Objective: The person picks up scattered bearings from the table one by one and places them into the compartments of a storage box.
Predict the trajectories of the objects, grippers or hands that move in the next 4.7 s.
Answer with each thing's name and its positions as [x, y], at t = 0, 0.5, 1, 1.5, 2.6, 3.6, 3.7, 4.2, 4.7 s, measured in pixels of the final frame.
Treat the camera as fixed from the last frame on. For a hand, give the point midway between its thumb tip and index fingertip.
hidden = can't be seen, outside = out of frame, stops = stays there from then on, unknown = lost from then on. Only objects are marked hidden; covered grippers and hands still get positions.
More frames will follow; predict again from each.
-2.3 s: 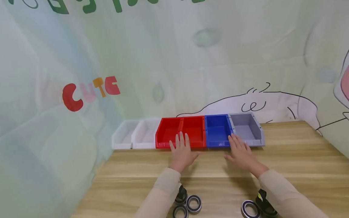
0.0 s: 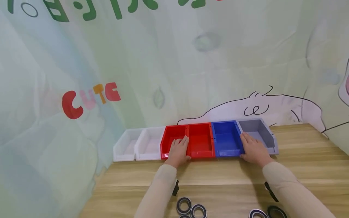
row of joined colored storage bins: [195, 141] [197, 142] [198, 143] [202, 146] [214, 151] [219, 155] stops
left hand: [183, 147] [184, 148] [186, 150] [190, 153] [202, 159] [208, 159] stops
right hand: [233, 144] [235, 146] [239, 148] [245, 151] [262, 157] [267, 169] [262, 183] [258, 212] [259, 211]

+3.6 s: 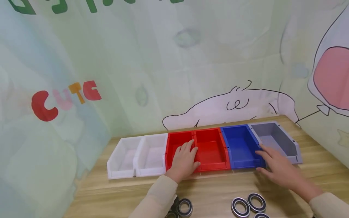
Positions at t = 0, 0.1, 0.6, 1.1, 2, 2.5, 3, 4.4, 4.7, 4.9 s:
black and silver ball bearing: [256, 202] [256, 202] [255, 201] [255, 198] [276, 164] [272, 148] [268, 143] stops
right hand: [247, 160] [243, 174] [240, 202] [241, 201] [262, 166] [262, 149] [259, 143] [236, 167] [222, 206] [220, 213]

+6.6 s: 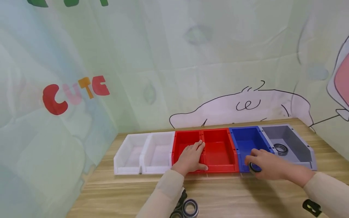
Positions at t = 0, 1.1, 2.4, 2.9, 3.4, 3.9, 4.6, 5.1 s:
black and silver ball bearing: [255, 167] [242, 148] [246, 149] stops
black and silver ball bearing: hidden hidden hidden hidden hidden [235, 196] [217, 157] [213, 154]
right hand: [242, 171] [233, 147] unknown

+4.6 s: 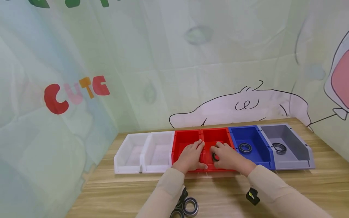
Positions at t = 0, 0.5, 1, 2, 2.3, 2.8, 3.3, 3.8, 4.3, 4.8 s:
black and silver ball bearing: hidden hidden hidden [176, 199] [176, 199] [177, 198] [178, 196] [176, 182] [181, 161] [187, 149]
left hand: [199, 154] [199, 154] [198, 154] [177, 173] [175, 193] [177, 199] [176, 198] [173, 181] [179, 162] [184, 150]
right hand: [205, 158] [204, 150] [203, 149] [194, 155] stops

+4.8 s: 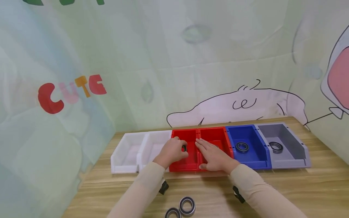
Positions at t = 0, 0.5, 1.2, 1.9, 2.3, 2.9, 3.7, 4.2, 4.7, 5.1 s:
black and silver ball bearing: [187, 205] [187, 205] [187, 205] [187, 205] [188, 206] [190, 205] [156, 168] [157, 151] [161, 149] [161, 152]
left hand: [181, 150] [186, 150] [184, 147] [188, 192] [189, 210] [192, 210] [154, 167] [155, 152] [158, 149] [158, 152]

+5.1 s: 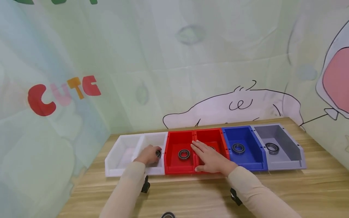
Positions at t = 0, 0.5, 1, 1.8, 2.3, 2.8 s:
black and silver ball bearing: [168, 216] [168, 216] [168, 216] [169, 216] [169, 216] [147, 204]
left hand: [153, 154] [150, 144] [163, 172] outside outside [150, 205]

